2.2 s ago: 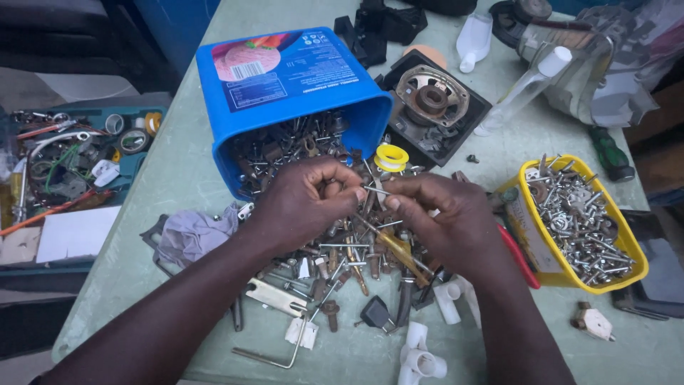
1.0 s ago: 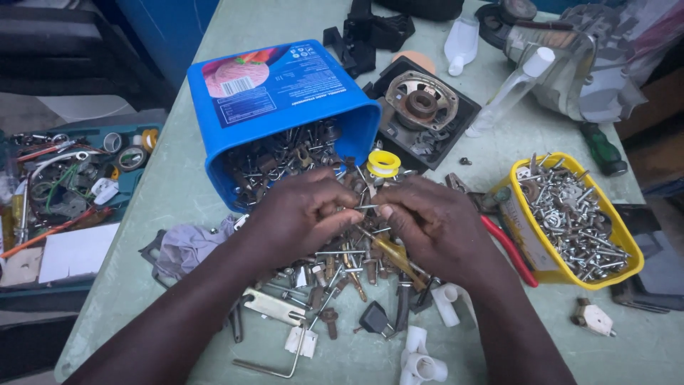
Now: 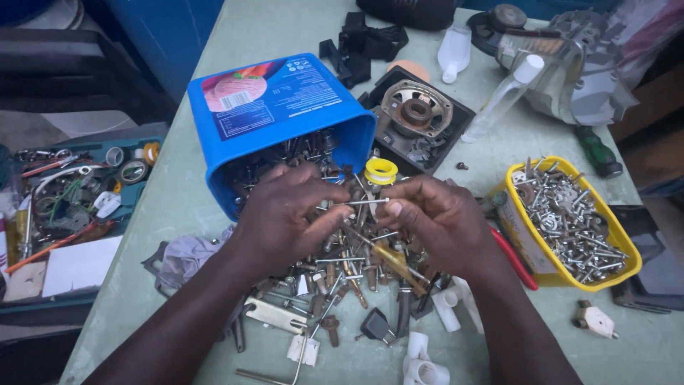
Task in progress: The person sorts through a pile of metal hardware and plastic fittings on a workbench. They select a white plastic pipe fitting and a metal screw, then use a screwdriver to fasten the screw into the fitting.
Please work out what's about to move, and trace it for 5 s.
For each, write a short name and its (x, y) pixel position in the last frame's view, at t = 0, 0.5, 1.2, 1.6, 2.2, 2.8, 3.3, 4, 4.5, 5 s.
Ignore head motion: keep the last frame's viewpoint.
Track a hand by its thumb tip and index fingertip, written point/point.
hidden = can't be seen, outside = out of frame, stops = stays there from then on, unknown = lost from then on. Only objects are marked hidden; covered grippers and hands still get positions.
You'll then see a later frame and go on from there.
long silver screw: (367, 202) (366, 208) (364, 218) (366, 205) (642, 266) (593, 326) (560, 365) (554, 335) (549, 315) (589, 328)
white three-way fitting with metal ends: (596, 321) (596, 321) (596, 321) (596, 321) (596, 321) (596, 321) (596, 321) (596, 321) (542, 338) (573, 346)
white plastic four-way pipe fitting: (421, 365) (421, 365) (421, 365) (421, 365) (421, 365) (421, 365) (426, 356) (434, 343) (442, 342) (440, 337)
left hand: (347, 211)/(351, 197) (357, 219)/(360, 209) (356, 223)/(367, 213) (350, 211)/(359, 191) (348, 215)/(372, 196) (334, 214)/(357, 200) (522, 380)/(542, 384) outside (518, 370)/(554, 345) (520, 378)/(556, 322)
right hand: (393, 209)/(381, 197) (393, 211)/(379, 204) (371, 227)/(369, 211) (380, 215)/(380, 200) (682, 291)/(659, 266) (617, 337)/(593, 331) (573, 339)/(550, 322) (606, 345)/(590, 333) (547, 366)/(554, 321) (577, 371)/(587, 339)

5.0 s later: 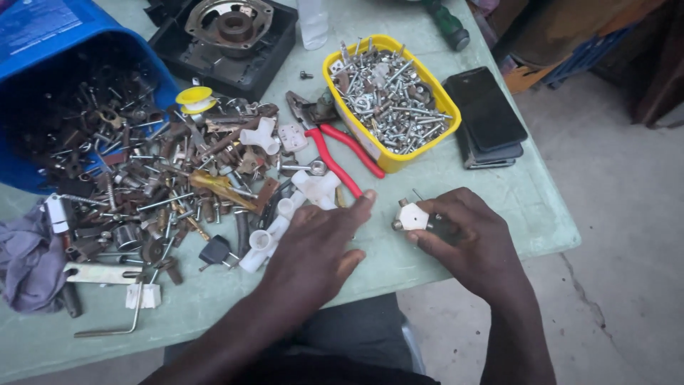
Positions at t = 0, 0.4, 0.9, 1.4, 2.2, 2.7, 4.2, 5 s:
long silver screw: (418, 196) (363, 198) (328, 216) (287, 237) (270, 224) (245, 234) (220, 238) (211, 248)
white three-way fitting with metal ends: (413, 217) (355, 229) (289, 217) (269, 217) (235, 219) (221, 226) (192, 224) (178, 236)
white plastic four-way pipe fitting: (263, 243) (251, 259) stops
left hand: (362, 260)/(369, 196) (346, 256)/(340, 213) (292, 231)/(291, 217) (276, 234)/(269, 210) (242, 229)/(221, 209) (219, 235)/(206, 212) (202, 238)/(192, 226) (188, 249)/(172, 236)
right hand: (412, 238)/(418, 206) (357, 247)/(366, 213) (326, 259)/(319, 245) (314, 266)/(305, 261) (279, 241)/(284, 230) (249, 252)/(246, 226) (238, 262)/(257, 250) (334, 216)/(343, 201)

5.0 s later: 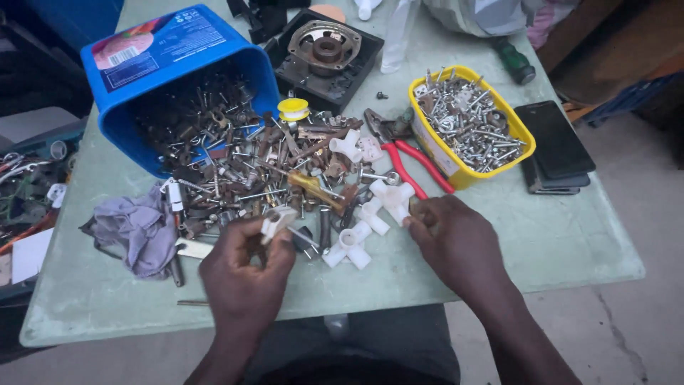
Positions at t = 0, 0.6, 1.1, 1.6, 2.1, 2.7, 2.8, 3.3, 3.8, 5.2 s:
long silver screw: (302, 236) (301, 226) (302, 224) (297, 221) stops
white three-way fitting with metal ends: (278, 222) (280, 215) (280, 212) (274, 211) (268, 210) (266, 210) (265, 210) (262, 214) stops
small amber-handled screwdriver: (426, 213) (430, 215) (409, 224) (371, 249) (361, 244) (356, 243) (351, 241) (343, 236) (350, 243) (351, 240)
left hand: (285, 234)/(271, 222) (282, 224)/(280, 224) (283, 222)/(279, 224) (279, 221)/(272, 219) (276, 221)/(269, 215) (272, 223)/(265, 215) (273, 222)/(263, 214) (269, 225)/(259, 218) (269, 228)/(257, 219) (266, 227)/(251, 217)
right hand: (407, 221)/(412, 208) (429, 227)/(427, 204) (401, 248)/(408, 208) (362, 257)/(368, 246) (354, 251)/(354, 241) (353, 252)/(349, 236) (353, 254)/(347, 235) (357, 246)/(349, 232) (345, 251)/(347, 238) (345, 244)/(348, 242)

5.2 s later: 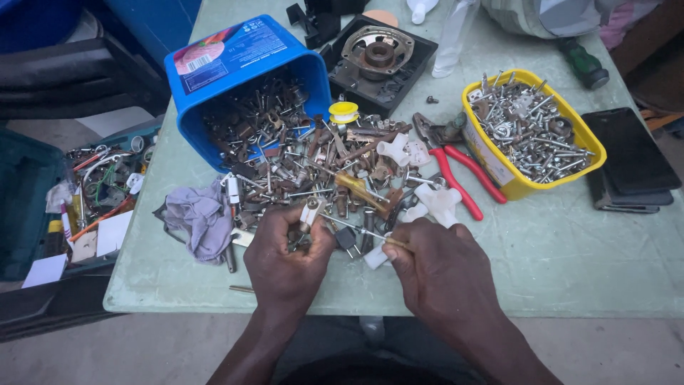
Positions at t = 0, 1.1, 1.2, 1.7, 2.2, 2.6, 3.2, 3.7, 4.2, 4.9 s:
long silver screw: (340, 222) (344, 222) (345, 224) (344, 225) (343, 229) (344, 231) stops
white three-way fitting with metal ends: (311, 212) (317, 212) (318, 214) (316, 212) (315, 216) (318, 217) stops
small amber-handled screwdriver: (397, 243) (400, 246) (399, 243) (383, 243) (380, 247) (379, 250) (382, 248) (399, 254) (386, 249) (392, 245)
left hand: (315, 224)/(303, 213) (322, 224)/(306, 212) (322, 227)/(313, 218) (322, 224)/(308, 215) (320, 228)/(308, 217) (322, 228)/(309, 218) (325, 232)/(314, 222) (326, 228)/(309, 224) stops
right hand: (390, 246)/(393, 245) (391, 252)/(399, 244) (395, 248)/(397, 241) (392, 254)/(394, 247) (388, 257)/(390, 258) (391, 252)/(388, 272) (390, 256)/(382, 244) (384, 261)/(392, 247) (392, 257)/(393, 254) (399, 256)/(389, 236)

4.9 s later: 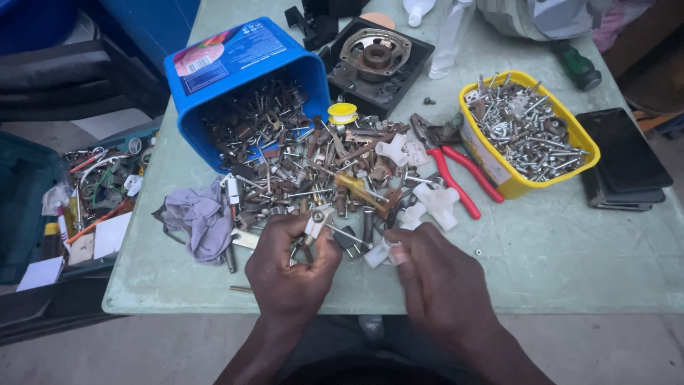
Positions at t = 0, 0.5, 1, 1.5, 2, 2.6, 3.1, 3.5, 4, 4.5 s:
long silver screw: (346, 234) (356, 245) (357, 245) (359, 247) (359, 245) (358, 245) (354, 247) (350, 249) (353, 253) (352, 255)
white three-way fitting with metal ends: (316, 221) (332, 232) (334, 232) (338, 237) (336, 233) (333, 232) (329, 234) (326, 237) stops
small amber-handled screwdriver: (391, 244) (380, 255) (377, 256) hidden hidden (385, 258) (382, 259) (382, 263) (380, 266) (378, 270)
left hand: (323, 231)/(306, 223) (339, 244)/(321, 229) (337, 244)/(325, 223) (344, 249)/(328, 231) (342, 246)/(326, 229) (338, 244)/(320, 227) (333, 246)/(321, 223) (332, 249)/(315, 231) (336, 250)/(321, 235) (334, 251)/(321, 231)
right hand: (399, 254)/(389, 235) (385, 247)/(383, 285) (380, 248)/(375, 285) (384, 249)/(377, 289) (384, 242)/(387, 292) (370, 268)/(381, 241) (363, 276)/(379, 243) (372, 268)/(379, 257) (379, 261)/(379, 301) (359, 278)/(374, 260)

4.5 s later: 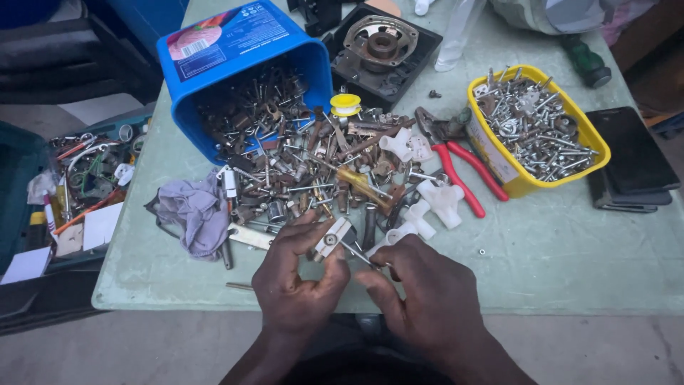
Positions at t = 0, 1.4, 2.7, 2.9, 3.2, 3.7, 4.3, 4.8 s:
small amber-handled screwdriver: (383, 268) hidden (383, 262) (379, 264) (371, 255) stops
right hand: (363, 276)/(378, 258) (380, 245)/(374, 289) (371, 273)/(380, 263) (370, 269)/(371, 270) (373, 263)/(372, 270) (370, 264)/(375, 292) (369, 276)/(375, 290) (371, 268)/(370, 278)

